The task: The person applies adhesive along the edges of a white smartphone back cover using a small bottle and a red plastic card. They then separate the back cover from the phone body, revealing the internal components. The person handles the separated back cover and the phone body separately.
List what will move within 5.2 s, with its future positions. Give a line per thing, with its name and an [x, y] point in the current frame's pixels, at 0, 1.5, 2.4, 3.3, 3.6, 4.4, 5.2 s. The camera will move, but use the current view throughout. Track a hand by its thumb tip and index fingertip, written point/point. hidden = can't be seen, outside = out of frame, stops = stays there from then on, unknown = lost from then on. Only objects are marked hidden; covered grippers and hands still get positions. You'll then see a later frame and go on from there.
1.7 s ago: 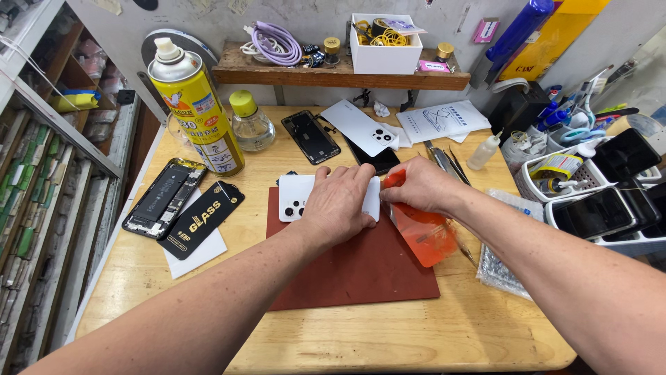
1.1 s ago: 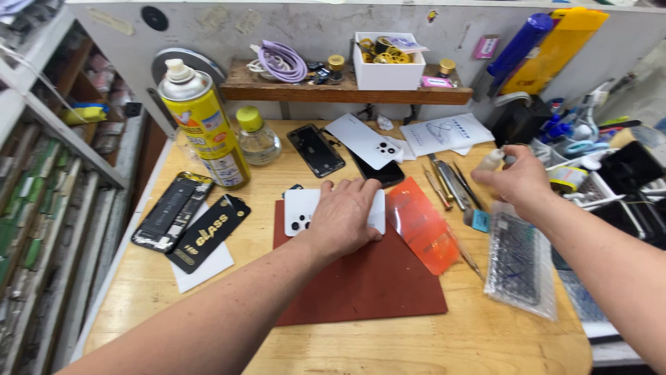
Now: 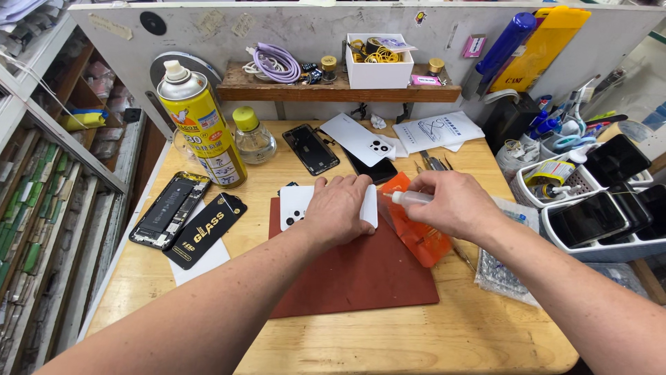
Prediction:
red plastic card: [415, 225] [415, 225] [420, 226] [414, 234] [412, 229] [390, 191] [415, 231]
small translucent squeeze bottle: [414, 198] [442, 162] [477, 160] stops
right hand: [411, 208]/[413, 194] [442, 174]/[444, 159] [405, 206]/[406, 195] [384, 202]/[384, 198] [385, 202]/[384, 203] [380, 204]/[383, 196] [380, 204]/[380, 208]

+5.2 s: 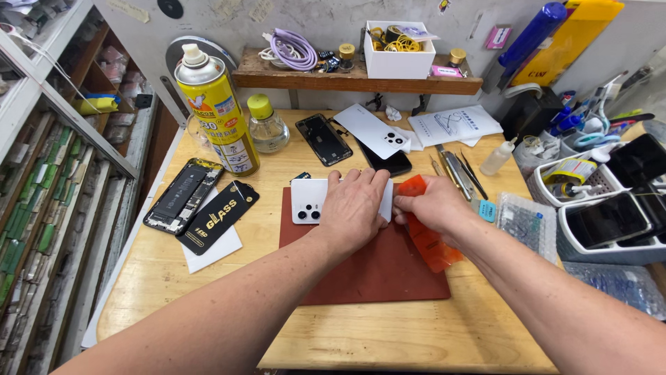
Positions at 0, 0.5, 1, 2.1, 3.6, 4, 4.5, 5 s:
white smartphone body: [337, 201] [337, 203] [336, 203] [337, 204] [369, 180] [367, 178] stops
white phone back cover: [337, 201] [337, 203] [336, 203] [337, 204] [369, 180] [367, 178] stops
red plastic card: [428, 229] [424, 234] [428, 237] [428, 237] [458, 177] [444, 187] [438, 192] [431, 198]
left hand: [380, 224]/[380, 188] [380, 225]/[380, 190] [379, 228]/[380, 191] [379, 225]/[380, 191] [379, 125]/[377, 131] [376, 129]/[373, 138] [373, 130]/[373, 137] [381, 147]/[366, 149]
right hand: [393, 200]/[392, 204] [392, 200]/[394, 204] [390, 207]/[393, 211] [391, 217]/[395, 219] [413, 157]/[418, 146] [398, 157]/[405, 146] [392, 164]/[400, 154] [392, 169]/[399, 163]

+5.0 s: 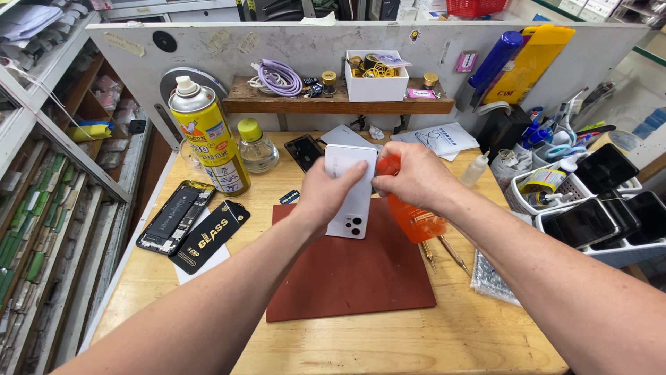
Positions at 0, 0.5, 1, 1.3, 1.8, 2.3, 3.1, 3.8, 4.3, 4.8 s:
red plastic card: [412, 208] [406, 205] [407, 224] [400, 245] [402, 253] [404, 261] [403, 272] [406, 280] [409, 282] [413, 287]
left hand: [363, 163]/[350, 165] [363, 188]/[347, 182] [366, 188]/[350, 181] [365, 191]/[344, 185] [376, 195]/[328, 164] [370, 193]/[329, 171] [377, 204]/[340, 182] [377, 204]/[341, 184] [377, 203]/[341, 184] [374, 197]/[338, 183]
right hand: [375, 183]/[381, 177] [374, 176]/[375, 179] [375, 201]/[376, 204] [370, 213]/[371, 215] [373, 220]/[371, 218] [379, 227]/[376, 228] [378, 229]/[376, 228] [376, 237]/[376, 240] [375, 247]/[377, 246] [378, 245]/[385, 243]

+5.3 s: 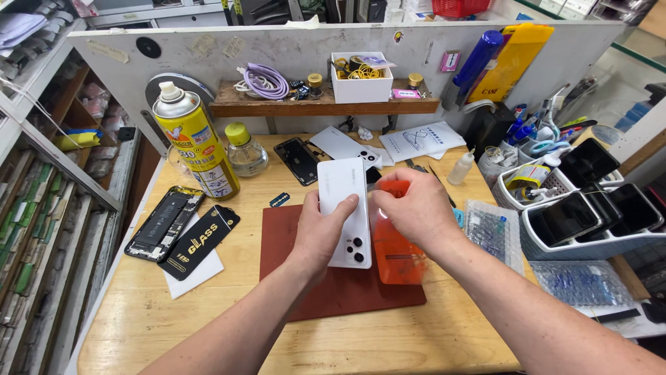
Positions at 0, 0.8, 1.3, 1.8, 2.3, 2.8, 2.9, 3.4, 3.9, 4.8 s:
white smartphone body: [344, 213] [350, 216] [356, 219] [353, 219] [340, 216] [352, 224] [353, 225] [353, 226] [352, 225] [334, 226]
white phone back cover: [344, 213] [351, 216] [357, 220] [355, 219] [347, 216] [356, 224] [355, 225] [359, 226] [359, 225] [341, 226]
red plastic card: [398, 237] [404, 247] [403, 252] [403, 250] [407, 252] [395, 267] stops
left hand: [355, 199]/[337, 196] [331, 171]/[383, 194] [340, 177]/[383, 199] [339, 182]/[374, 201] [338, 186]/[354, 209] [360, 202]/[358, 199] [360, 203]/[358, 199] [358, 200]/[360, 204] [357, 200]/[353, 195] [335, 208]/[321, 194]
right hand: [377, 197]/[379, 190] [393, 189]/[389, 184] [395, 192]/[380, 191] [390, 191]/[382, 186] [390, 205]/[389, 201] [366, 177]/[359, 170] [368, 177]/[360, 171] [368, 177]/[362, 175] [358, 192]/[352, 170] [346, 240]/[338, 220]

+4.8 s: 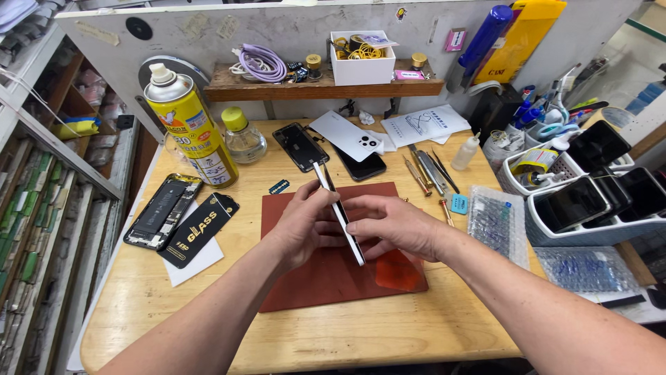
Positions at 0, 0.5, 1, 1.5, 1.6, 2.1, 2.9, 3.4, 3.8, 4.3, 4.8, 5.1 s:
white smartphone body: [338, 214] [338, 216] [325, 202] [321, 194] [321, 195] [328, 197] [349, 201] [357, 209] [359, 211] stops
white phone back cover: [344, 214] [348, 213] [368, 192] [387, 178] [389, 178] [398, 183] [404, 242] stops
left hand: [338, 195]/[324, 181] [335, 197]/[334, 184] [305, 169]/[338, 181] [266, 155]/[336, 165] [267, 154]/[336, 165] [339, 191]/[344, 183] [360, 190]/[363, 183] [364, 187]/[357, 185] [365, 190]/[358, 185] [364, 189]/[359, 185] [365, 196]/[361, 190] [370, 201]/[361, 193]
right hand: [350, 227]/[342, 207] [355, 224]/[343, 208] [380, 204]/[373, 205] [408, 192]/[397, 194] [414, 192]/[401, 191] [422, 200]/[409, 195] [373, 191]/[371, 185] [379, 194]/[377, 192] [379, 195]/[379, 195] [380, 195]/[381, 193] [381, 196]/[381, 196] [378, 199]/[377, 199]

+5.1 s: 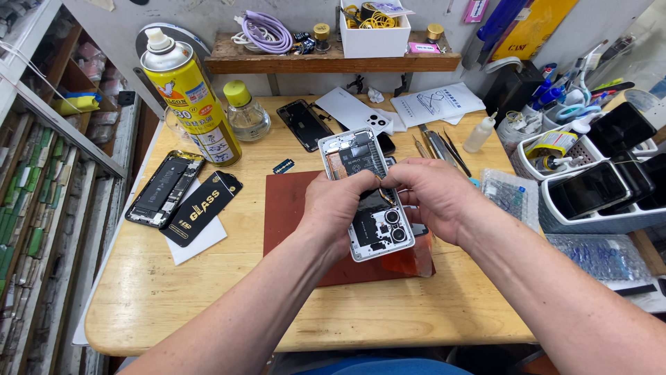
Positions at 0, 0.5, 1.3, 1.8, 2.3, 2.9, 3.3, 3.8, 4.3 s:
white smartphone body: [365, 195] [362, 192] [363, 193] [357, 195] [308, 206] [308, 207] [302, 200] [258, 190] [293, 187]
white phone back cover: [418, 226] [418, 226] [418, 226] [418, 226] [389, 198] [381, 195] [382, 192] [378, 180] [388, 199]
left hand: [378, 180]/[368, 172] [367, 177]/[365, 169] [369, 171]/[366, 169] [359, 175]/[356, 175] [283, 186]/[295, 185] [282, 211]/[297, 208] [278, 208]/[292, 203] [231, 201]/[246, 196] [267, 196]/[283, 192]
right hand: [386, 179]/[385, 179] [390, 176]/[376, 175] [382, 178]/[383, 181] [383, 173]/[378, 180] [390, 227]/[420, 187] [386, 241]/[409, 182] [390, 231]/[407, 180] [378, 210]/[380, 185] [331, 256]/[340, 211]

